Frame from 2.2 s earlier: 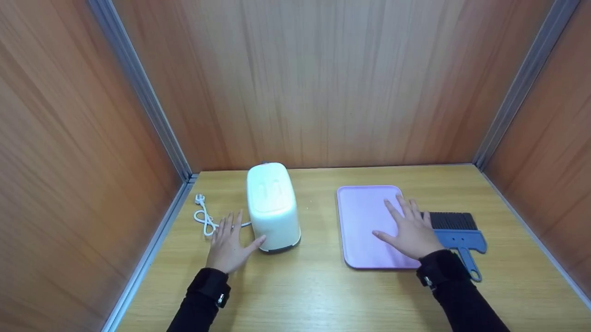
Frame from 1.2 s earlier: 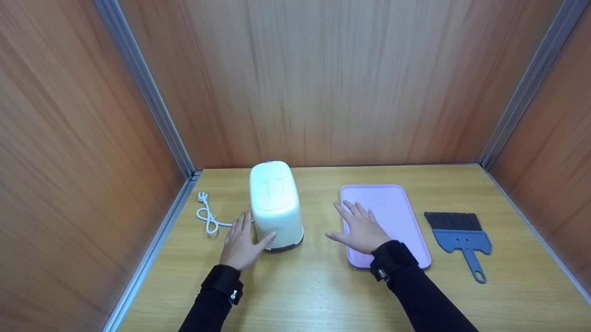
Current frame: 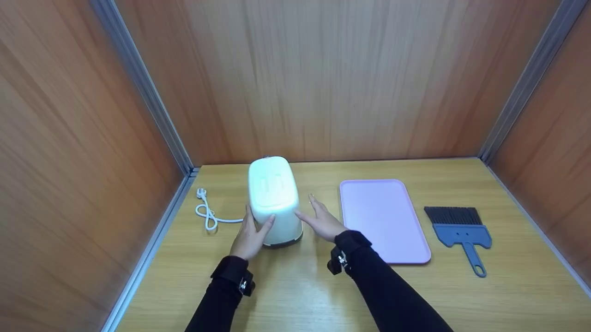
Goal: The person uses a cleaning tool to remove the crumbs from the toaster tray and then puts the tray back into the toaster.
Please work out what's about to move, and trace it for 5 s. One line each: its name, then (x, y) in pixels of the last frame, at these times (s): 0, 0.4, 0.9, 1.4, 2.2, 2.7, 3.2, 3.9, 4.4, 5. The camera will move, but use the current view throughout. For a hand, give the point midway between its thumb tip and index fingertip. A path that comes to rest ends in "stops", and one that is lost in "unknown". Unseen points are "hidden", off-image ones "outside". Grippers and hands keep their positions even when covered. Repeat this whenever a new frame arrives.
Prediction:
right hand: (299, 203) (293, 207) (292, 212) (292, 211) (292, 207) (291, 203) (291, 200) (295, 205) (305, 216) (292, 240)

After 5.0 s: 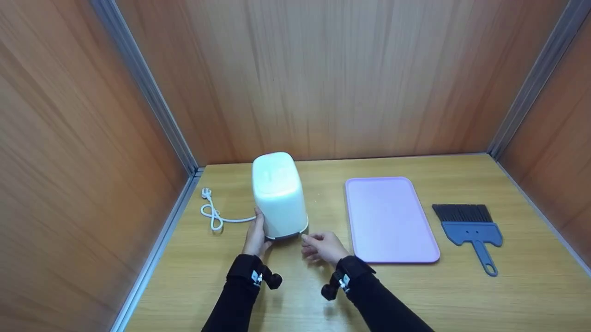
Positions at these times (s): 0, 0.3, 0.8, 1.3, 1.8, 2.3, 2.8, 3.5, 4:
right hand: (298, 240) (292, 244) (290, 238) (286, 238) stops

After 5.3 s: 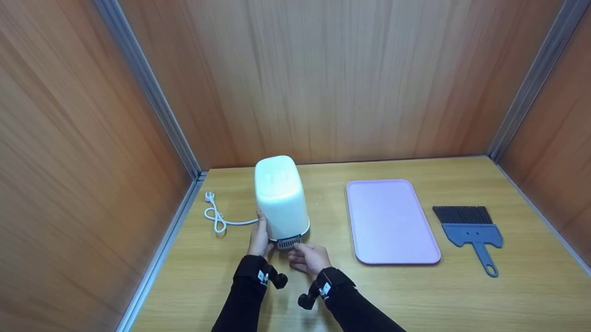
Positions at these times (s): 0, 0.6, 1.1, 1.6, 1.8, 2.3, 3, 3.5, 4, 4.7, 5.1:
metal crumb tray: (289, 243) (289, 244) (290, 247) (291, 250) (291, 251) (291, 253) (291, 256) (292, 259) (293, 262) (296, 267) (297, 270)
right hand: (288, 246) (288, 250) (290, 255) (291, 259) (289, 261) (289, 265) (291, 271) (293, 278) (295, 284) (299, 291) (300, 295)

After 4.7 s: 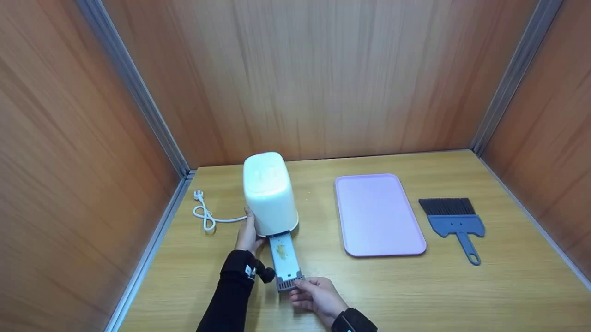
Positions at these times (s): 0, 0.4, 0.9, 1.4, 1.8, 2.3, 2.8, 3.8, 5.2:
metal crumb tray: (285, 261) (286, 264) (293, 265) (306, 262) (314, 258) (316, 256) (318, 252) (324, 245) (343, 227)
left hand: (247, 209) (248, 208) (245, 210) (245, 212) (245, 214) (247, 216) (245, 216) (252, 235) (329, 242)
right hand: (289, 284) (290, 289) (298, 292) (310, 288) (318, 283) (319, 281) (322, 278) (326, 270) (341, 252)

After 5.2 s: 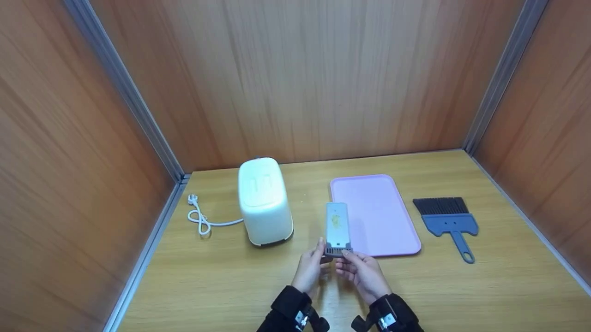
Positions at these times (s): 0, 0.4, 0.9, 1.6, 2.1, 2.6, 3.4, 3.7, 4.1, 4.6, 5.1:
left hand: (324, 243) (332, 247) (332, 248) (330, 244) (331, 240) (326, 236) (318, 235) stops
right hand: (336, 253) (335, 251) (333, 251) (331, 251) (333, 251) (351, 250) (406, 229) (427, 225) (443, 230) (457, 243) (459, 246)

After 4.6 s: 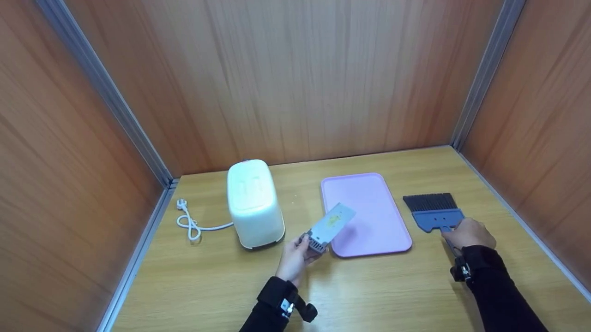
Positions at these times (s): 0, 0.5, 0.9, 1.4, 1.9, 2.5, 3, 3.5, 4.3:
blue hand brush: (437, 217) (438, 217) (438, 217) (439, 215) (443, 208) (429, 199) (409, 193) (379, 195) (356, 208)
right hand: (447, 238) (449, 242) (448, 243) (449, 238) (455, 226) (445, 207) (426, 196) (400, 194) (373, 203)

